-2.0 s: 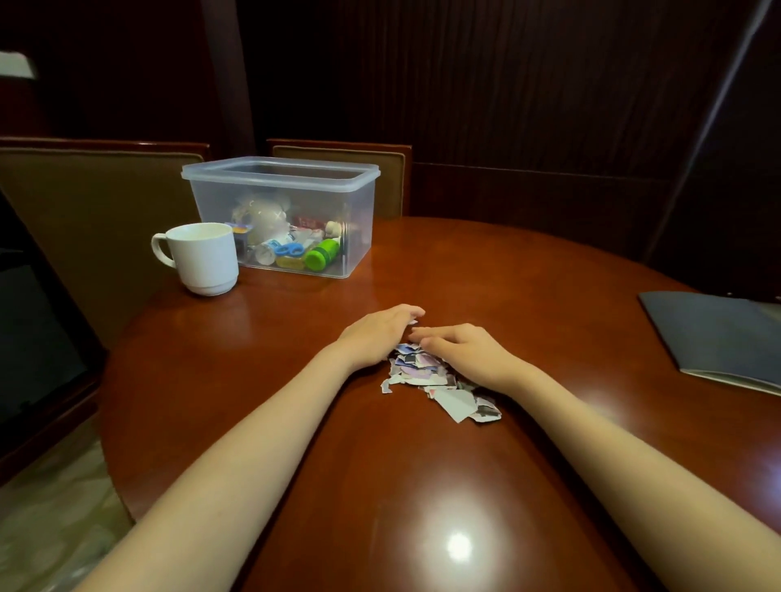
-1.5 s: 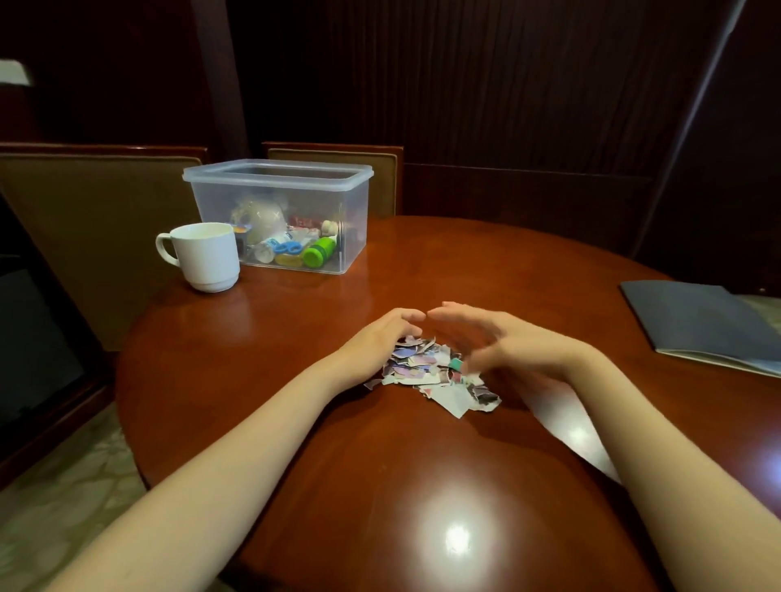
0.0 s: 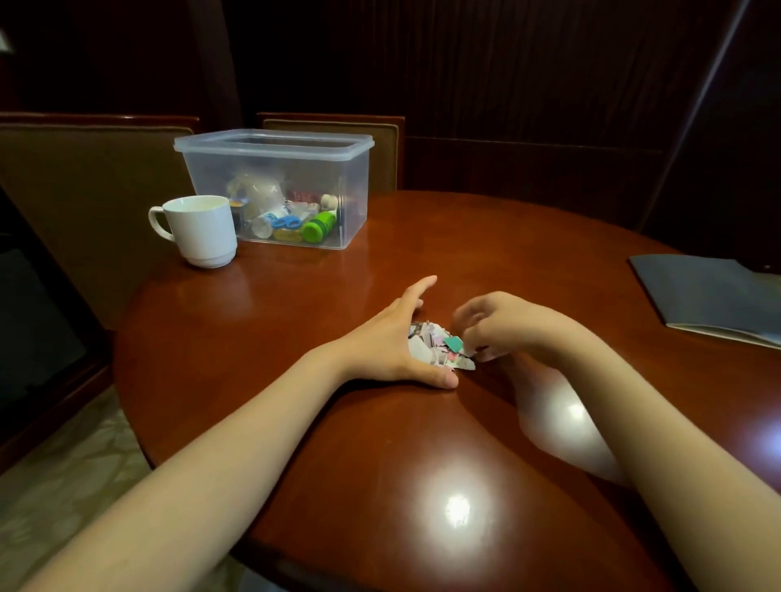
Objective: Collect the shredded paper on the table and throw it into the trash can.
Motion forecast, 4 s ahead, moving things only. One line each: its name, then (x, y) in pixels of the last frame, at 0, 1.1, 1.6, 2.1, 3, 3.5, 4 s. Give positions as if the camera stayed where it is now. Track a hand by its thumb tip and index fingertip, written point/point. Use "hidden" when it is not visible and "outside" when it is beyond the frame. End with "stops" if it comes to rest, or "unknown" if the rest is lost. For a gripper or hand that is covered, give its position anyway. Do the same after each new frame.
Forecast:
shredded paper scraps: (436, 348) (401, 334) (373, 322) (362, 331) (349, 318) (340, 306) (350, 314)
left hand: (458, 380)/(440, 274) (419, 289)/(406, 312) (369, 262)/(367, 287) (343, 263)/(350, 274) (326, 281)/(339, 287) (334, 277)/(353, 277) (356, 270)/(364, 275)
right hand: (464, 344)/(444, 326) (449, 344)/(440, 317) (365, 362)/(387, 309) (352, 353)/(361, 334) (368, 307)/(359, 309) (325, 286)/(325, 279) (343, 274)/(344, 278)

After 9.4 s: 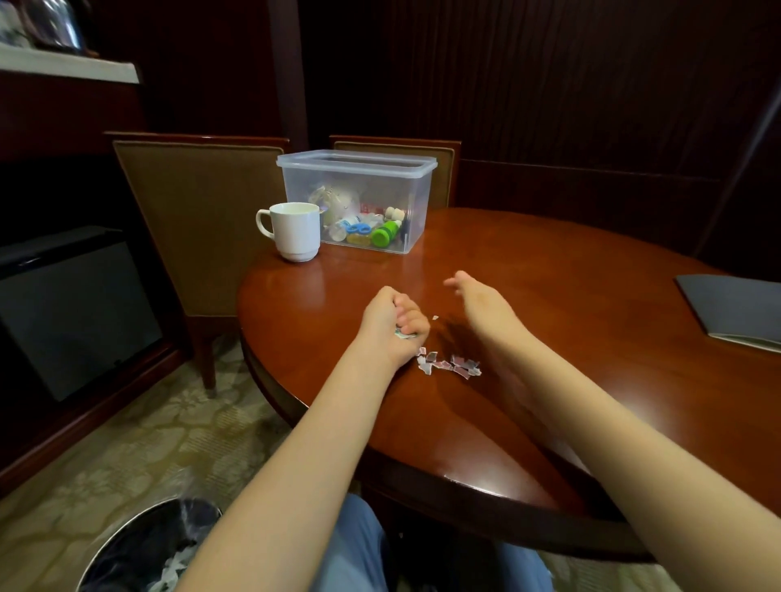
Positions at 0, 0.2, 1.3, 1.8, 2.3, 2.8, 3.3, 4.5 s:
shredded paper scraps: (403, 332) (385, 340) (305, 516) (383, 566) (451, 531) (460, 539) (453, 548) (468, 562)
left hand: (408, 312)/(397, 308) (388, 309)/(374, 320) (331, 448)/(316, 451) (402, 521)/(399, 533) (460, 494)/(458, 498) (470, 500)/(470, 502) (471, 510)/(468, 514) (470, 511)/(472, 534)
right hand: (456, 275)/(445, 291) (453, 320)/(453, 312) (399, 335)/(389, 330) (431, 371)/(413, 384) (414, 381)/(427, 359) (448, 412)/(430, 391) (420, 406)/(415, 384) (443, 408)/(468, 464)

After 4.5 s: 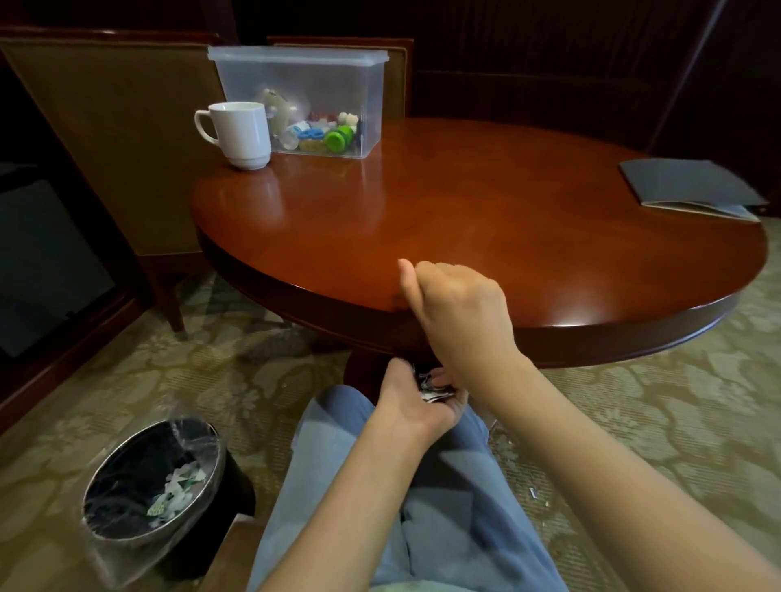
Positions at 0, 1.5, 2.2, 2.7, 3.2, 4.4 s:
shredded paper scraps: (434, 387) (470, 388) (469, 391) (412, 415) (258, 385) (112, 444)
left hand: (435, 355)/(436, 359) (481, 353)/(478, 361) (483, 356)/(483, 356) (422, 373)/(410, 396) (258, 337)/(256, 345) (97, 441)/(103, 429)
right hand: (404, 251)/(429, 300) (433, 218)/(469, 247) (439, 227)/(475, 262) (371, 238)/(405, 272) (192, 286)/(214, 307) (133, 401)/(97, 417)

